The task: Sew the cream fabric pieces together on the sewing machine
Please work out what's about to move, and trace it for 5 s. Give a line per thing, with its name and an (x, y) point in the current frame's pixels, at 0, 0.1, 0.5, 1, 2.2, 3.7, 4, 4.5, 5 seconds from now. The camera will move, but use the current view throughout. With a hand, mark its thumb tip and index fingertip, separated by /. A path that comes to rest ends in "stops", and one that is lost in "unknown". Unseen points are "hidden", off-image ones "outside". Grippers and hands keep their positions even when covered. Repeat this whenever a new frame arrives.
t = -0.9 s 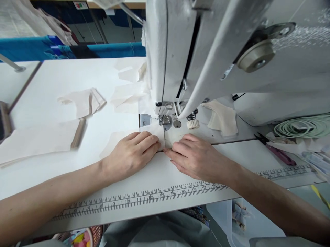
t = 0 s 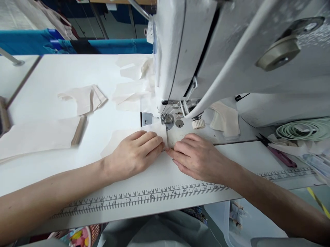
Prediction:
cream fabric pieces layered together: (153, 130) (152, 130) (153, 129) (153, 130) (150, 131) (147, 115) (147, 115) (147, 116) (146, 120)
left hand: (160, 148)/(162, 146) (160, 149)/(162, 148) (161, 149)/(163, 147) (160, 149)/(162, 148) (159, 151)/(162, 149) (156, 134)/(161, 132) (156, 135)/(161, 133) (157, 135)/(160, 134) (159, 143)/(162, 137)
right hand: (174, 157)/(168, 153) (175, 157)/(169, 154) (175, 155)/(170, 153) (177, 155)/(169, 152) (177, 155)/(165, 152) (176, 140)/(165, 134) (178, 142)/(167, 136) (177, 139)/(166, 131) (176, 141)/(165, 134)

